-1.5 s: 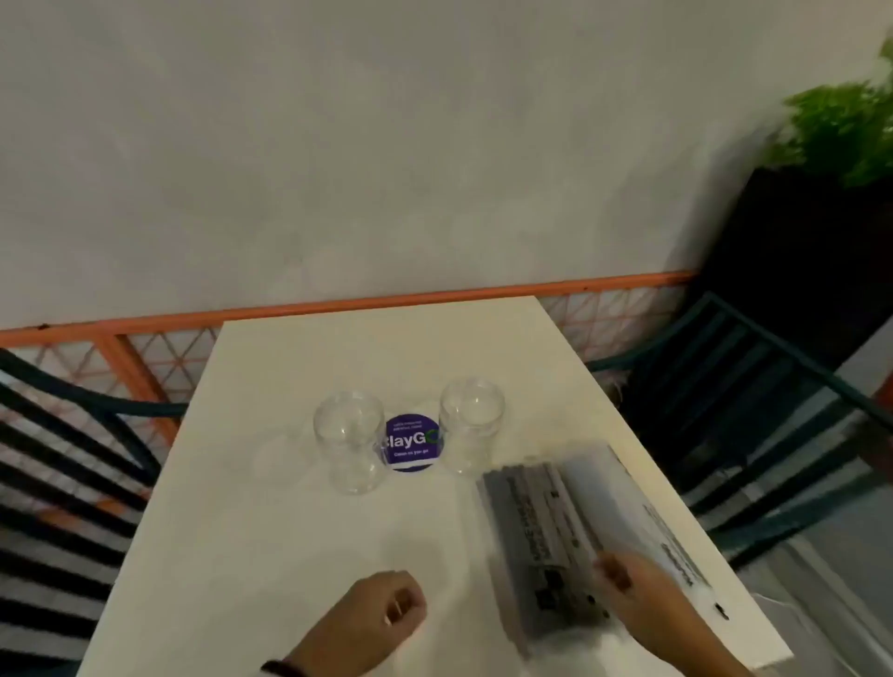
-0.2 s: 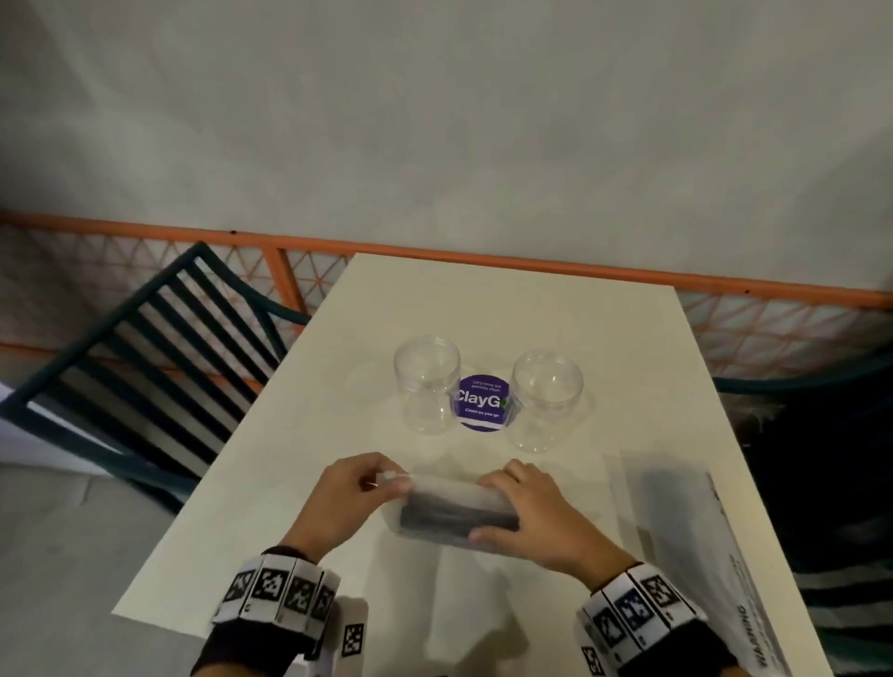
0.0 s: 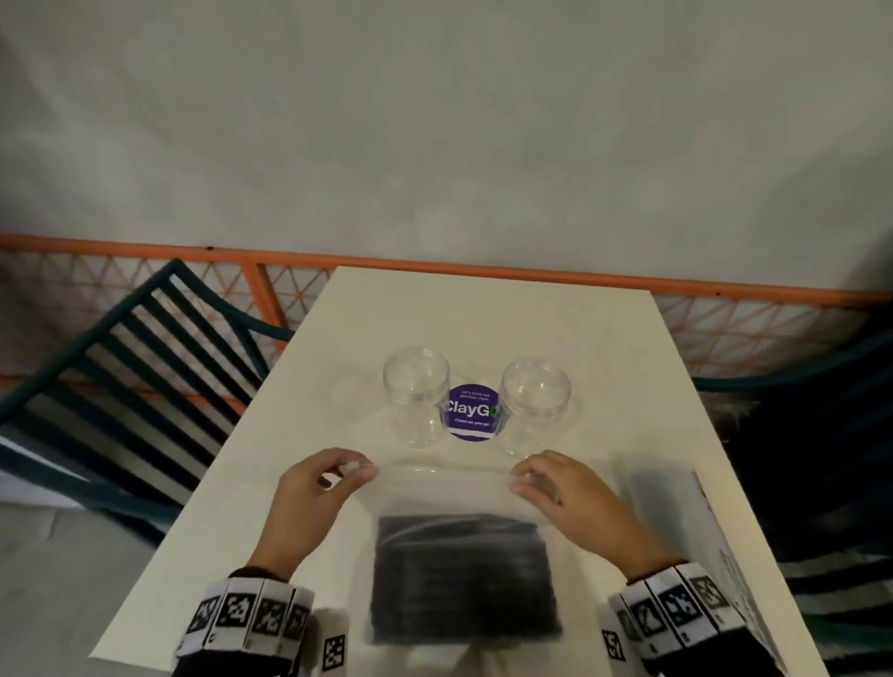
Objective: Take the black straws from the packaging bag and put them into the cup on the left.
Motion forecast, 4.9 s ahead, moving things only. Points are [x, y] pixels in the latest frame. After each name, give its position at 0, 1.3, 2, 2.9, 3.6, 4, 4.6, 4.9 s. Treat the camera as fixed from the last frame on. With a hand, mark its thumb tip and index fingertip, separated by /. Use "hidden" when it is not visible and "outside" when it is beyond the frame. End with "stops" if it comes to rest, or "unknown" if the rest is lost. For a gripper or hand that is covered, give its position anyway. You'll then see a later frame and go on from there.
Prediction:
frosted plastic bag: [458, 551] [456, 540] [432, 525] [438, 508] [437, 501] [428, 491] [442, 501] [434, 489]
bunch of black straws: [462, 579] [456, 577] [425, 556] [420, 561] [426, 541] [421, 528] [434, 544] [425, 521]
left hand: [372, 470]/[374, 473] [370, 439]/[373, 442] [409, 450]/[420, 428] [403, 465]/[413, 418] [340, 437]/[357, 413] [359, 448]/[355, 415] [383, 441]/[399, 447] [367, 446]/[388, 443]
right hand: [509, 484]/[508, 477] [475, 457]/[474, 460] [541, 469]/[536, 468] [500, 456]/[524, 447] [537, 452]/[534, 427] [536, 446]/[534, 440] [514, 469]/[498, 452] [524, 439]/[510, 432]

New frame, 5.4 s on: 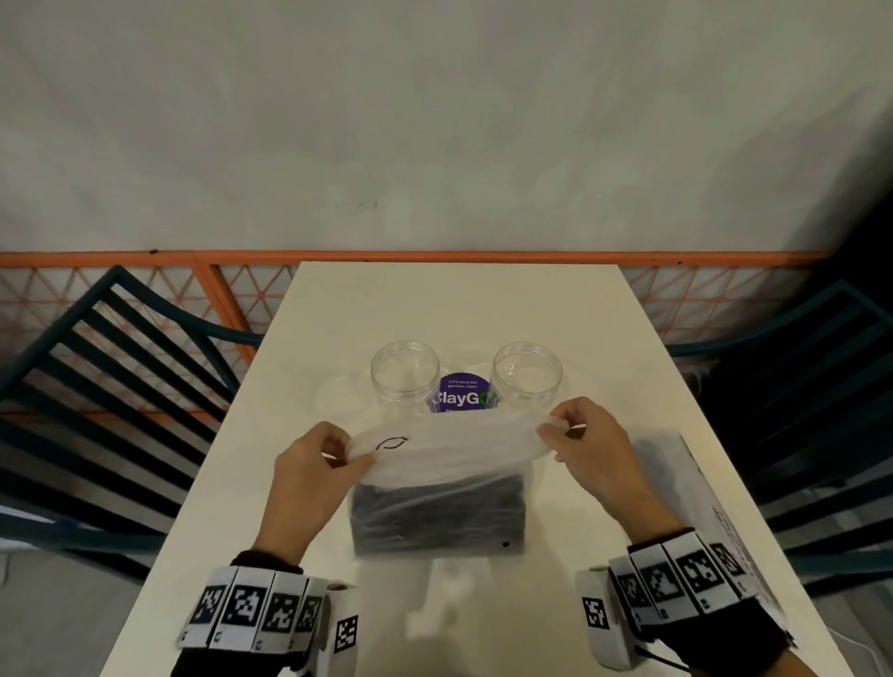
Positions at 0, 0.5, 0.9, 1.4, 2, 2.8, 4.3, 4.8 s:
frosted plastic bag: [444, 477] [453, 472] [461, 471] [463, 486] [461, 511] [458, 486] [468, 486] [468, 494]
bunch of black straws: [438, 514] [449, 505] [458, 482] [465, 519] [464, 490] [458, 477] [461, 503] [457, 486]
left hand: [374, 450]/[353, 449] [391, 452]/[397, 450] [408, 455]/[403, 440] [383, 478]/[358, 469] [387, 469]/[412, 475] [396, 481]/[386, 469] [381, 496]/[374, 484] [381, 480]/[387, 478]
right hand: [541, 424]/[549, 418] [522, 436]/[511, 437] [542, 432]/[544, 413] [559, 433]/[549, 436] [521, 465]/[524, 456] [550, 459]/[548, 462] [562, 464]/[560, 451] [548, 465]/[539, 464]

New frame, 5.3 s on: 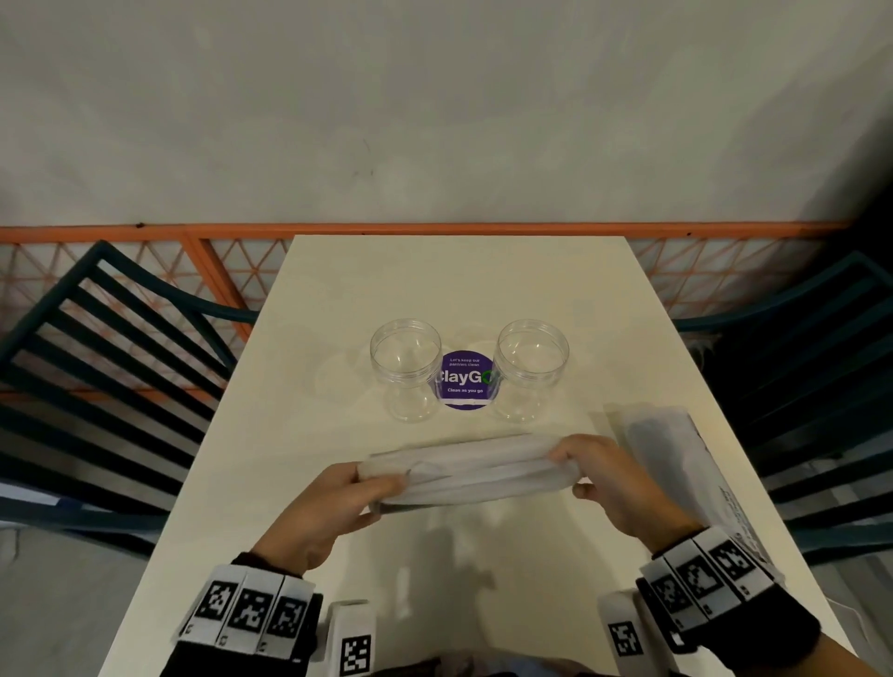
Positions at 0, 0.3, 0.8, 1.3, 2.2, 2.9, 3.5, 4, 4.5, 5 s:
frosted plastic bag: [472, 472] [470, 482] [468, 492] [444, 487] [438, 470] [431, 455] [467, 463] [472, 465] [476, 480] [468, 470]
bunch of black straws: [467, 484] [466, 498] [466, 497] [440, 480] [438, 460] [433, 438] [454, 465] [461, 471] [467, 483] [473, 470]
left hand: [408, 480]/[403, 487] [399, 480]/[379, 503] [368, 490]/[363, 484] [349, 462]/[389, 462] [366, 445]/[384, 423] [391, 436]/[384, 391] [377, 444]/[375, 434] [392, 453]/[388, 409] [394, 452]/[387, 450] [415, 460]/[402, 433]
right hand: [547, 454]/[551, 458] [559, 450]/[570, 431] [556, 456]/[570, 449] [523, 482]/[477, 472] [509, 449]/[508, 438] [432, 441]/[426, 414] [505, 427]/[486, 411] [492, 435]/[482, 413] [492, 459]/[482, 419] [480, 462]/[476, 425]

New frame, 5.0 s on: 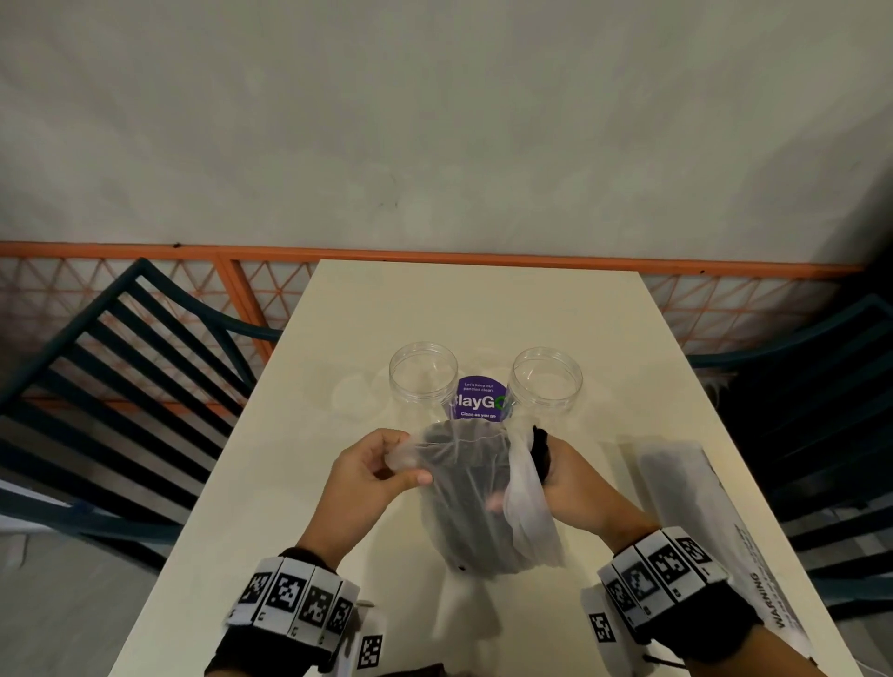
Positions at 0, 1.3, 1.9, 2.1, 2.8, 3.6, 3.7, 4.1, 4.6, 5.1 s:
frosted plastic bag: [481, 491] [471, 482] [449, 508] [445, 504] [448, 491] [433, 476] [430, 479] [446, 487] [455, 481] [492, 482]
bunch of black straws: [486, 491] [501, 463] [468, 461] [466, 457] [454, 440] [428, 414] [426, 416] [462, 431] [437, 415] [482, 403]
left hand: [430, 478]/[419, 451] [450, 474]/[451, 431] [399, 482]/[402, 457] [401, 462]/[412, 414] [403, 445]/[394, 405] [412, 441]/[377, 439] [418, 446]/[383, 443] [423, 478]/[398, 473] [448, 475]/[416, 479] [487, 395]/[475, 356]
right hand: [493, 484]/[490, 447] [487, 479]/[492, 422] [470, 548]/[477, 436] [467, 521]/[477, 429] [492, 503]/[493, 441] [456, 483]/[473, 459] [450, 488]/[470, 457] [485, 476]/[491, 486] [452, 495]/[477, 444] [506, 466]/[511, 436]

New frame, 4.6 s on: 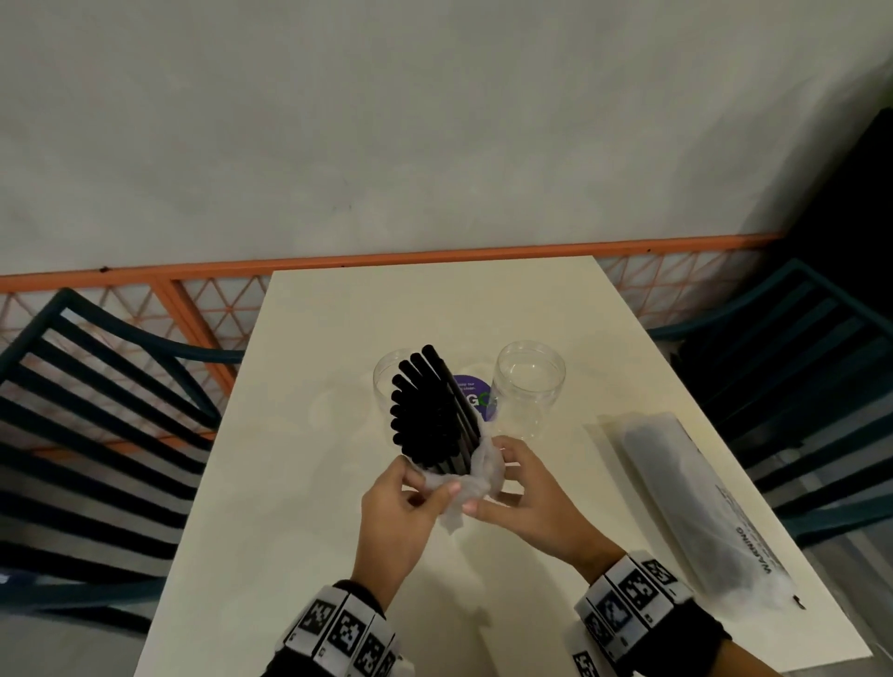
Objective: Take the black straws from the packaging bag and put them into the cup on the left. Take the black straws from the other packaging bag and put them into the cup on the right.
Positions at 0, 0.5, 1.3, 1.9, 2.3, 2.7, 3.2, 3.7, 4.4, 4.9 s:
frosted plastic bag: [463, 489] [492, 484] [492, 485] [531, 318] [499, 301] [485, 290] [457, 287] [444, 306] [554, 283] [515, 458]
bunch of black straws: [437, 424] [477, 409] [489, 432] [471, 336] [453, 339] [448, 332] [433, 335] [417, 367] stops
left hand: [456, 484]/[423, 493] [496, 402]/[477, 363] [510, 399]/[489, 365] [370, 342]/[344, 314] [462, 403]/[379, 333] [451, 379]/[389, 338] [439, 375]/[382, 354] [394, 375]/[374, 322] [418, 384]/[411, 347] [493, 474]/[475, 422]
right hand: [463, 504]/[480, 449] [508, 465]/[508, 434] [499, 475]/[498, 454] [503, 340]/[494, 307] [479, 356]/[460, 321] [461, 336]/[442, 314] [430, 355]/[411, 338] [441, 379]/[384, 362] [490, 338]/[522, 227] [541, 452]/[541, 386]

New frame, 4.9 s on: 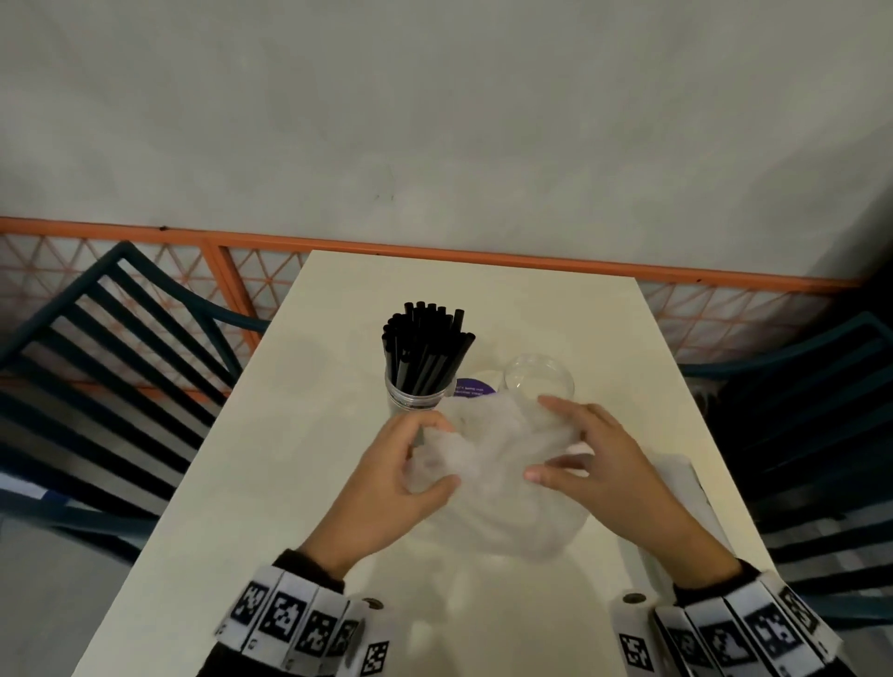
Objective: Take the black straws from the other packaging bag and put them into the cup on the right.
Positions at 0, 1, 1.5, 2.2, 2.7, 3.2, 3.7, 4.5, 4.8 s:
frosted plastic bag: [497, 472] [356, 632] [338, 561] [325, 561] [340, 550] stops
frosted bag with black zipper: [687, 510] [687, 510] [687, 510] [687, 510] [691, 552] [622, 584] [613, 617] [591, 605] [622, 627]
bunch of black straws: [679, 510] [679, 510] [679, 510] [679, 510] [681, 544] [605, 591] [607, 639] [616, 640] [647, 667]
left hand: [462, 483]/[454, 427] [313, 586]/[291, 584] [304, 634]/[321, 552] [288, 573]/[307, 539] [556, 606]/[570, 600] [537, 520]/[499, 485] [482, 514]/[490, 520] [658, 503]/[654, 480] [706, 507]/[694, 504]
right hand: [519, 471]/[531, 403] [369, 541]/[386, 544] [402, 495]/[423, 471] [464, 533]/[461, 514] [671, 593]/[733, 583] [641, 641]/[632, 560] [687, 578]/[661, 553] [694, 508]/[703, 509] [699, 509]/[698, 503]

